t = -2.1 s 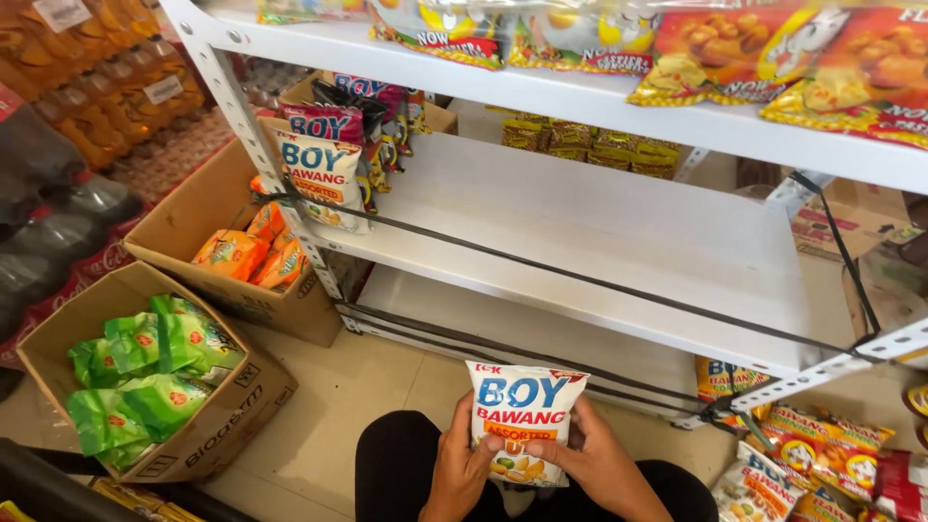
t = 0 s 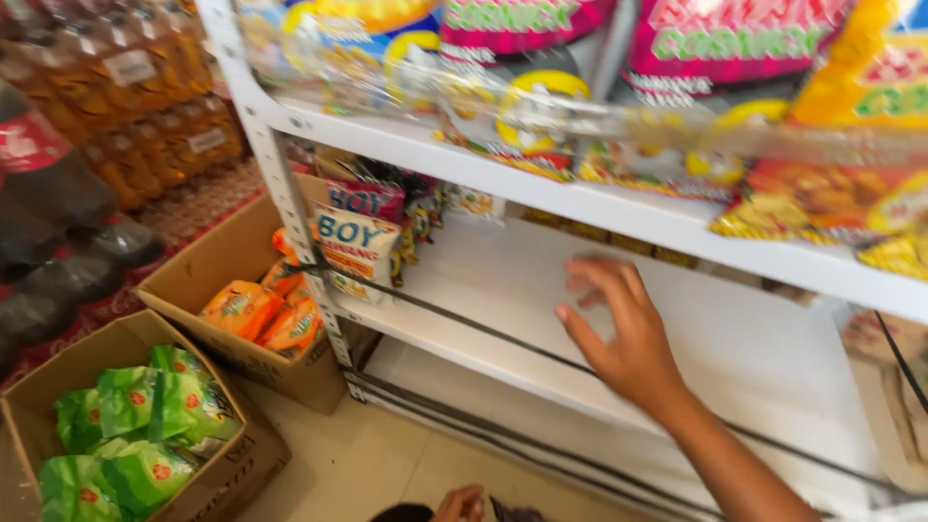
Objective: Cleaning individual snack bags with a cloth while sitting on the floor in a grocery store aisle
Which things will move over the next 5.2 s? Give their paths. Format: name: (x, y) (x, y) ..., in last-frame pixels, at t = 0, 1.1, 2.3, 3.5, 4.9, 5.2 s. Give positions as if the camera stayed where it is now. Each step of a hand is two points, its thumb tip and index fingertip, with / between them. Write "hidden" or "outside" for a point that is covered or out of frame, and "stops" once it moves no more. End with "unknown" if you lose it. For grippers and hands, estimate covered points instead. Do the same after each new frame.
blue patterned cloth: (513, 513) outside outside outside outside outside
left hand: (477, 500)/(478, 489) (591, 512)/(572, 508) (564, 511)/(533, 510) outside outside outside
right hand: (560, 309)/(569, 262) outside outside outside outside outside

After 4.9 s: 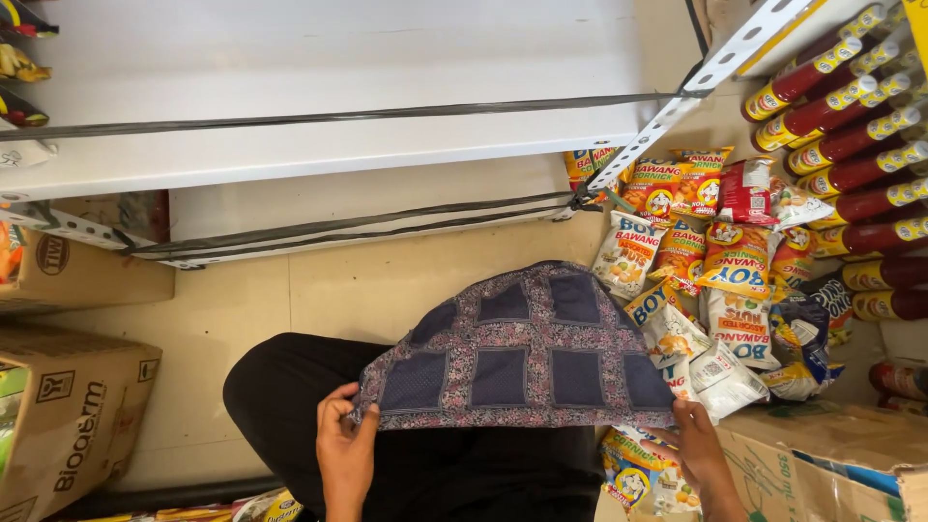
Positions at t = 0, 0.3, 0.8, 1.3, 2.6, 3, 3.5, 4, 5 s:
blue patterned cloth: (515, 355) (526, 345) (507, 331) (496, 341) (559, 359) (530, 360) (541, 362) (544, 386) (533, 363)
left hand: (374, 412)/(359, 419) (399, 378)/(383, 381) (414, 393)/(409, 385) (479, 407)/(480, 380) (546, 451)/(549, 438) (520, 433)/(520, 418) (533, 478)/(505, 397) (498, 475)/(493, 472) (487, 399)/(460, 354)
right hand: (680, 404)/(668, 408) (658, 355)/(674, 351) (507, 412)/(481, 395) (589, 291)/(608, 270) (658, 314)/(670, 296) (591, 294)/(602, 274) (622, 388)/(617, 329) (648, 421)/(630, 401) (580, 341)/(584, 340)

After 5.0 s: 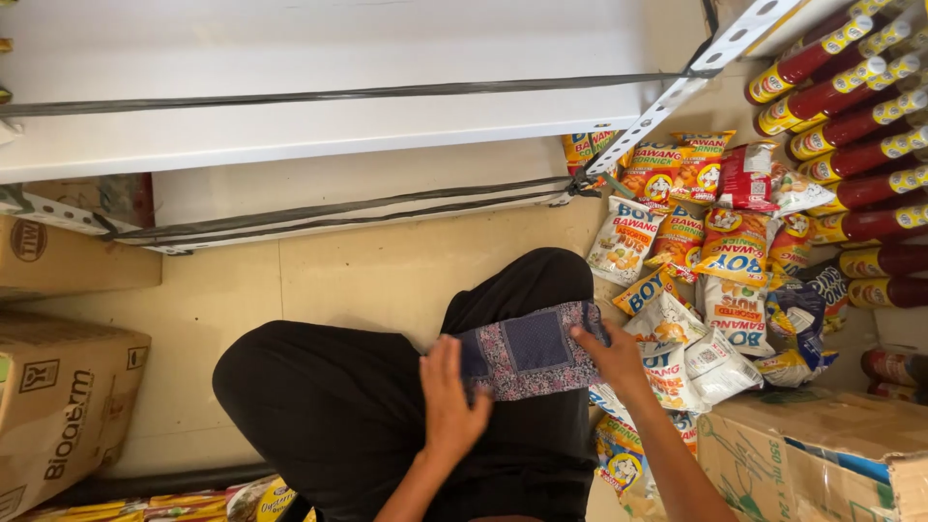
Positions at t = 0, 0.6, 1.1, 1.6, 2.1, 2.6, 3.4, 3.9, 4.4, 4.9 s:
blue patterned cloth: (528, 352) (492, 350) (471, 353) (492, 342) (500, 340) (503, 330) (610, 346) (682, 391) (584, 379) (457, 344)
white Boy Bawang assorted nuts bag: (666, 378) (666, 378) (666, 378) (666, 378) (666, 378) (666, 378) (666, 378) (676, 361) (553, 344) (459, 347)
left hand: (480, 388)/(454, 341) (442, 360)/(458, 339) (457, 373)/(450, 339) (459, 368)/(445, 321) (490, 344)/(460, 308) (490, 341)/(486, 313) (553, 372)/(547, 340) (519, 350)/(522, 324) (537, 390)/(517, 312) (459, 348)/(464, 333)
right hand: (576, 331)/(580, 330) (538, 343)/(528, 339) (495, 353)/(477, 324) (493, 348)/(510, 309) (516, 331)/(518, 317) (509, 363)/(514, 310) (620, 345)/(617, 339) (677, 399)/(686, 379) (578, 382)/(573, 351) (457, 373)/(439, 335)

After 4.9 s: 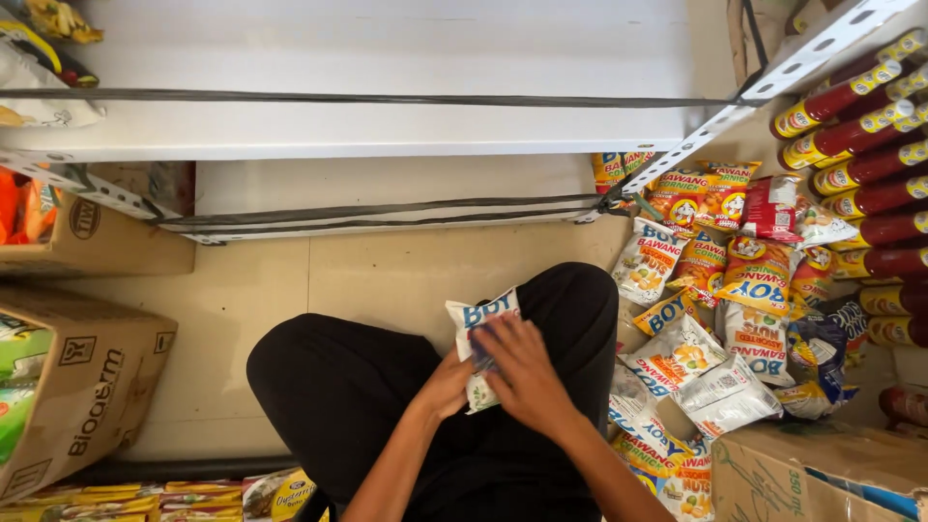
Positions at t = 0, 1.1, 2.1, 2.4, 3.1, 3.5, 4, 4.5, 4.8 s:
blue patterned cloth: (490, 344) (495, 322) (476, 317) (461, 342) (479, 357) (469, 354) (467, 403) (467, 415) (485, 362)
white Boy Bawang assorted nuts bag: (486, 348) (482, 375) (473, 373) (471, 370) (466, 369) (479, 379) (477, 376) (481, 379) (485, 383)
left hand: (486, 349)/(491, 335) (451, 328)/(469, 329) (422, 331)/(458, 310) (421, 332)/(455, 312) (420, 333)/(451, 311) (434, 333)/(471, 314) (440, 332)/(464, 314) stops
right hand: (487, 372)/(474, 334) (507, 339)/(485, 318) (492, 334)/(472, 319) (461, 362)/(438, 348) (494, 383)/(472, 350) (472, 369)/(455, 348) (478, 412)/(456, 400) (473, 424)/(452, 420) (495, 370)/(471, 358)

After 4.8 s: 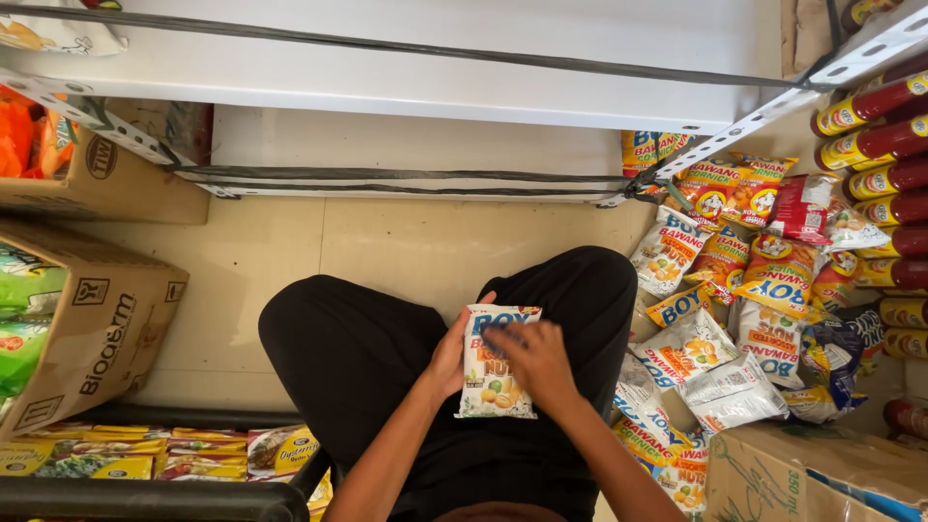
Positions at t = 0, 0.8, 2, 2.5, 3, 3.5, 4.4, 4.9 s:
blue patterned cloth: (500, 339) (509, 319) (540, 324) (539, 323) (495, 338) (497, 319) (507, 291) (508, 287)
white Boy Bawang assorted nuts bag: (497, 361) (503, 361) (450, 303) (464, 299) (444, 294) (451, 305) (462, 298) (475, 302)
left hand: (463, 309)/(486, 293) (494, 339)/(496, 343) (441, 307)/(456, 297) (481, 319)/(465, 290) (463, 308)/(454, 283) (463, 313)/(466, 293) (483, 320)/(476, 290) (449, 310)/(492, 291)
right hand: (511, 348)/(487, 335) (526, 327)/(504, 315) (552, 329)/(547, 303) (504, 329)/(529, 303) (489, 360)/(503, 320) (499, 347)/(506, 303) (511, 311)/(515, 269) (509, 311)/(516, 266)

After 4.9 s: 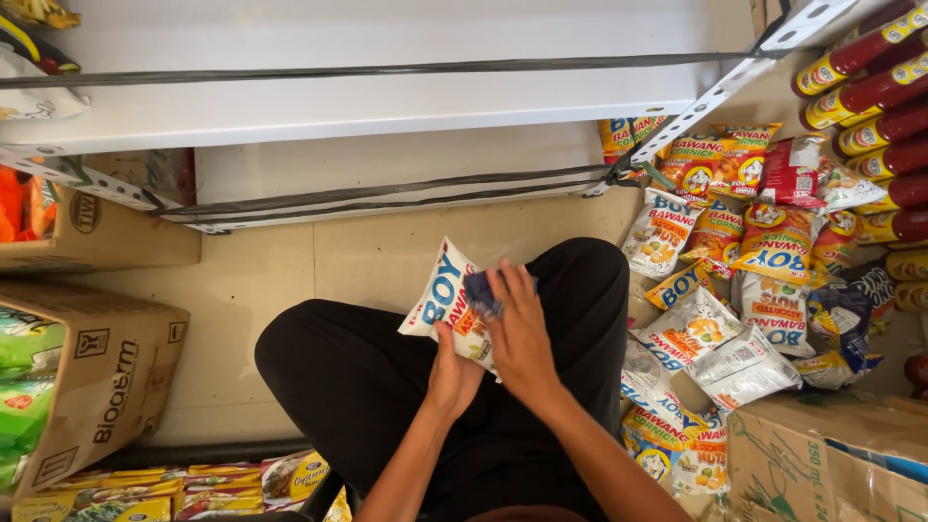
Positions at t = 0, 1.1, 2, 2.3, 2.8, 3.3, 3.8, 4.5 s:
blue patterned cloth: (484, 291) (465, 366) (504, 336) (496, 336) (525, 314) (506, 323) (489, 345) (511, 356)
white Boy Bawang assorted nuts bag: (457, 309) (488, 319) (500, 350) (498, 362) (494, 355) (496, 366) (471, 348) (468, 349)
left hand: (430, 320)/(474, 295) (441, 315)/(476, 291) (480, 351)/(500, 346) (493, 378)/(497, 324) (492, 352)/(497, 342) (496, 368)/(499, 305) (458, 360)/(465, 292) (444, 327)/(467, 294)
right hand: (488, 315)/(489, 269) (469, 388)/(461, 347) (519, 356)/(505, 318) (504, 361)/(498, 317) (529, 337)/(523, 303) (511, 340)/(505, 304) (498, 377)/(487, 333) (519, 380)/(513, 333)

